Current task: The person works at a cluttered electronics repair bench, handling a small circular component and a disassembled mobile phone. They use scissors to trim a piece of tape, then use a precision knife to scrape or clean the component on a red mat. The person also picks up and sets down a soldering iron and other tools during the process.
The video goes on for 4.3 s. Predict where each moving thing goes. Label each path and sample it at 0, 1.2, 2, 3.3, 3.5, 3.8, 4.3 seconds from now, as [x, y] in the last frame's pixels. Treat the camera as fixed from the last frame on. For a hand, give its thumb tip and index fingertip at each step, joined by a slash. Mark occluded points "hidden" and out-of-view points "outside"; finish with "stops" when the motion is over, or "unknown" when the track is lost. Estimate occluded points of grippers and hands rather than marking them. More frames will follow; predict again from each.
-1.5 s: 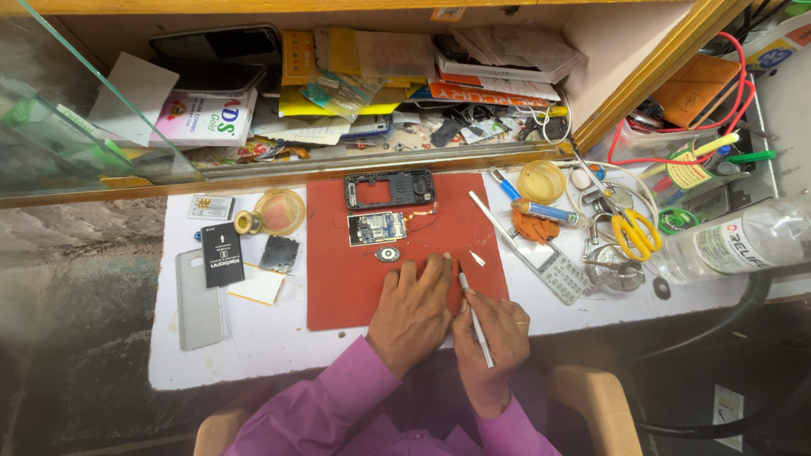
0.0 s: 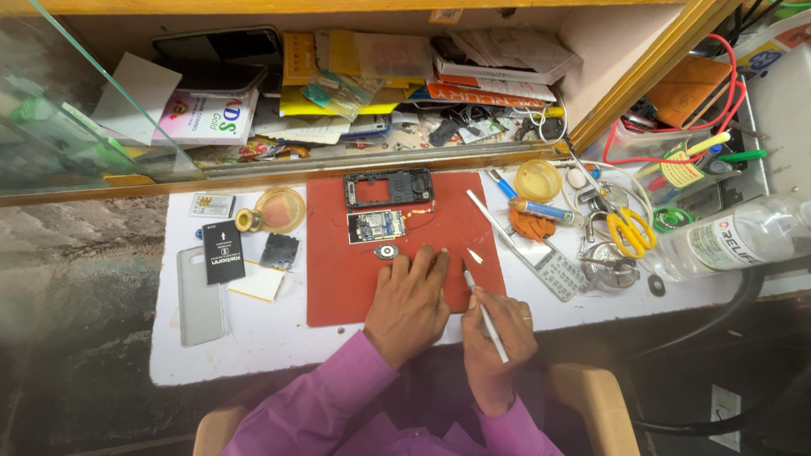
silver precision knife: [487, 318] [503, 317] [509, 325] [498, 337] [500, 336] [504, 337] [509, 339]
left hand: [438, 297]/[439, 248] [401, 257]/[414, 244] [412, 269]/[414, 262] [419, 279]/[413, 267] [405, 272]/[425, 263] [408, 277]/[419, 268] [400, 285]/[400, 276]
right hand: [475, 304]/[479, 289] [487, 304]/[492, 292] [494, 312]/[500, 300] [481, 322]/[488, 311] [484, 322]/[490, 311] [486, 322]/[492, 311] [493, 324]/[499, 312]

